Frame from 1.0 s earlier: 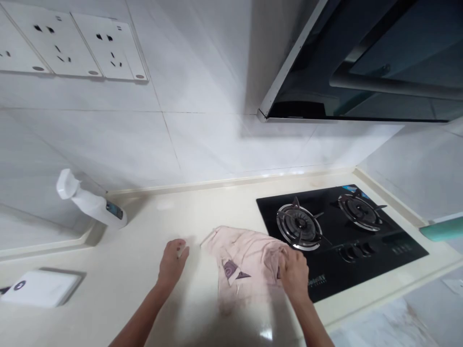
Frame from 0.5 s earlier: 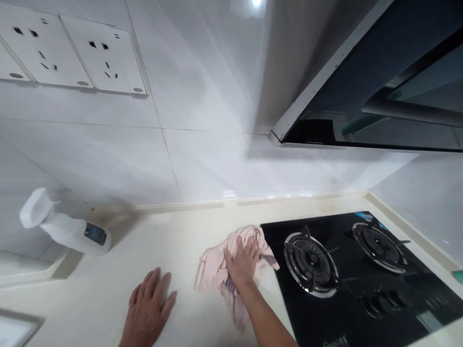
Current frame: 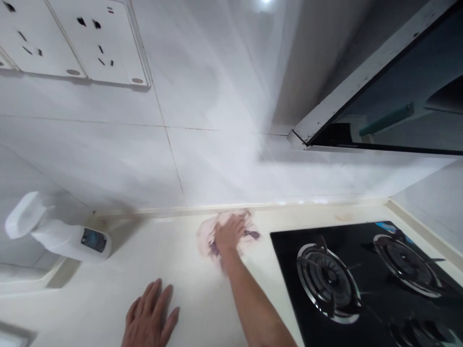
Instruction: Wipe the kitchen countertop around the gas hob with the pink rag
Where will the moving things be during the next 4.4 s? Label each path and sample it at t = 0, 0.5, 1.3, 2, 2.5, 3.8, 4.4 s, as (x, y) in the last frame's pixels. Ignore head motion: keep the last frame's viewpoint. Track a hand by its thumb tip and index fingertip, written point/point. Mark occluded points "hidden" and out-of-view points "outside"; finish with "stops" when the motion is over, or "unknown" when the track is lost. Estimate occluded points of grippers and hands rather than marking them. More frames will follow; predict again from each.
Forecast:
pink rag: (226, 235) (242, 240) (155, 265) (238, 263) outside outside outside
left hand: (170, 312)/(170, 288) (169, 309)/(169, 287) (169, 314)/(161, 291) (168, 307)/(165, 288) (168, 301)/(164, 283) outside outside
right hand: (220, 224)/(234, 217) (244, 226)/(248, 219) (135, 277)/(141, 253) (230, 271)/(235, 250) outside outside/(247, 329) outside

